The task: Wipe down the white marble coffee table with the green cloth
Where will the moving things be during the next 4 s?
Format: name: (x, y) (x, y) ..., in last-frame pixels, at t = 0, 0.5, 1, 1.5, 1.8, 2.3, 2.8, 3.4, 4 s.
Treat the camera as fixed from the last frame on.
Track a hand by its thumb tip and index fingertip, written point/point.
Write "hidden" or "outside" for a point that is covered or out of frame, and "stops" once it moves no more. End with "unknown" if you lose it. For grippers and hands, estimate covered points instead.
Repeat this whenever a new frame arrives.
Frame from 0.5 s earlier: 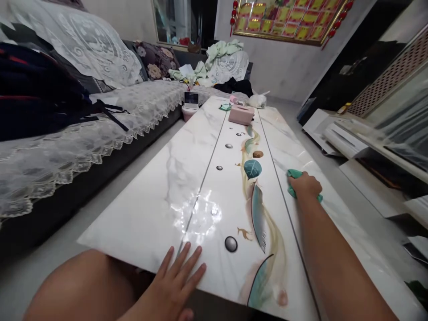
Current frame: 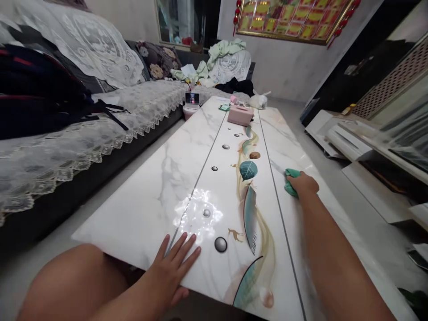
green cloth: (292, 182) (303, 227) (318, 300) (329, 252) (316, 205) (323, 211) (349, 297) (334, 227) (337, 195)
left hand: (177, 287)/(200, 249) (185, 282)/(199, 248) (180, 289)/(196, 253) (155, 313)/(187, 270) (157, 308)/(191, 262) (162, 297)/(191, 257) (164, 284)/(193, 253) (191, 291)/(204, 254) (186, 289)/(221, 269)
right hand: (287, 176)/(298, 175) (295, 218)/(308, 214) (307, 284)/(324, 281) (319, 235)/(326, 232) (310, 195)/(323, 198) (313, 201)/(324, 198) (342, 298)/(341, 275) (328, 220)/(337, 218) (333, 187)/(351, 194)

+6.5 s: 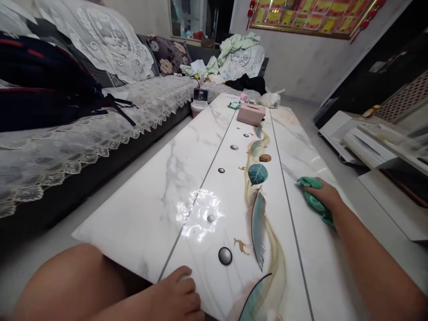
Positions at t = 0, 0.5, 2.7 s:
green cloth: (314, 196) (309, 257) (220, 273)
left hand: (198, 319)/(196, 315) outside outside
right hand: (302, 185)/(304, 181) (291, 242)/(290, 232) (200, 266)/(191, 249)

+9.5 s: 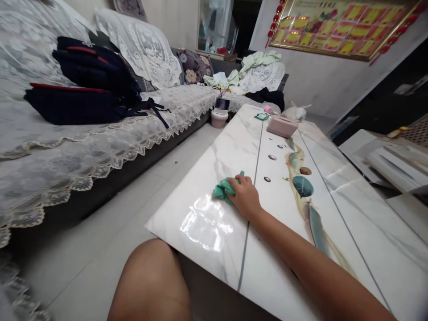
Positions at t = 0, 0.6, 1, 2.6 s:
green cloth: (227, 189) (247, 155) (237, 200) (270, 205)
right hand: (228, 193)/(226, 183) (247, 154)/(251, 149) (239, 202)/(236, 191) (275, 207)/(275, 200)

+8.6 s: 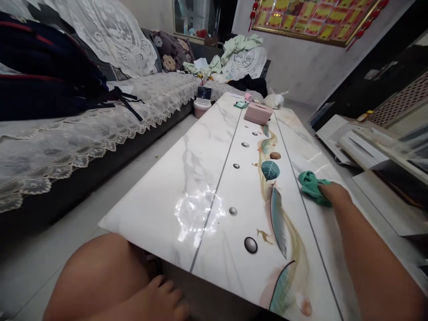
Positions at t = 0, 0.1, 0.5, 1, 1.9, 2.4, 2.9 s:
green cloth: (314, 187) (317, 204) (331, 282) (352, 314) (311, 188) (350, 271) outside
left hand: (176, 320)/(189, 304) (177, 316)/(190, 285) outside/(193, 295) outside outside/(193, 285) outside/(198, 294) outside/(195, 299)

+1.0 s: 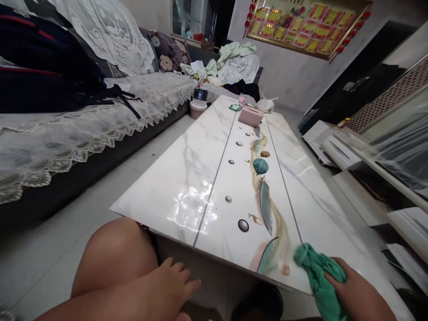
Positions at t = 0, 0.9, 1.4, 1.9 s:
green cloth: (322, 276) (295, 182) (323, 247) (338, 282)
left hand: (189, 320)/(200, 289) (192, 287)/(195, 261) (194, 293)/(200, 265) (188, 293)/(198, 267)
right hand: (320, 266)/(320, 266) (299, 178)/(306, 180) (321, 237)/(319, 235) (333, 267)/(335, 269)

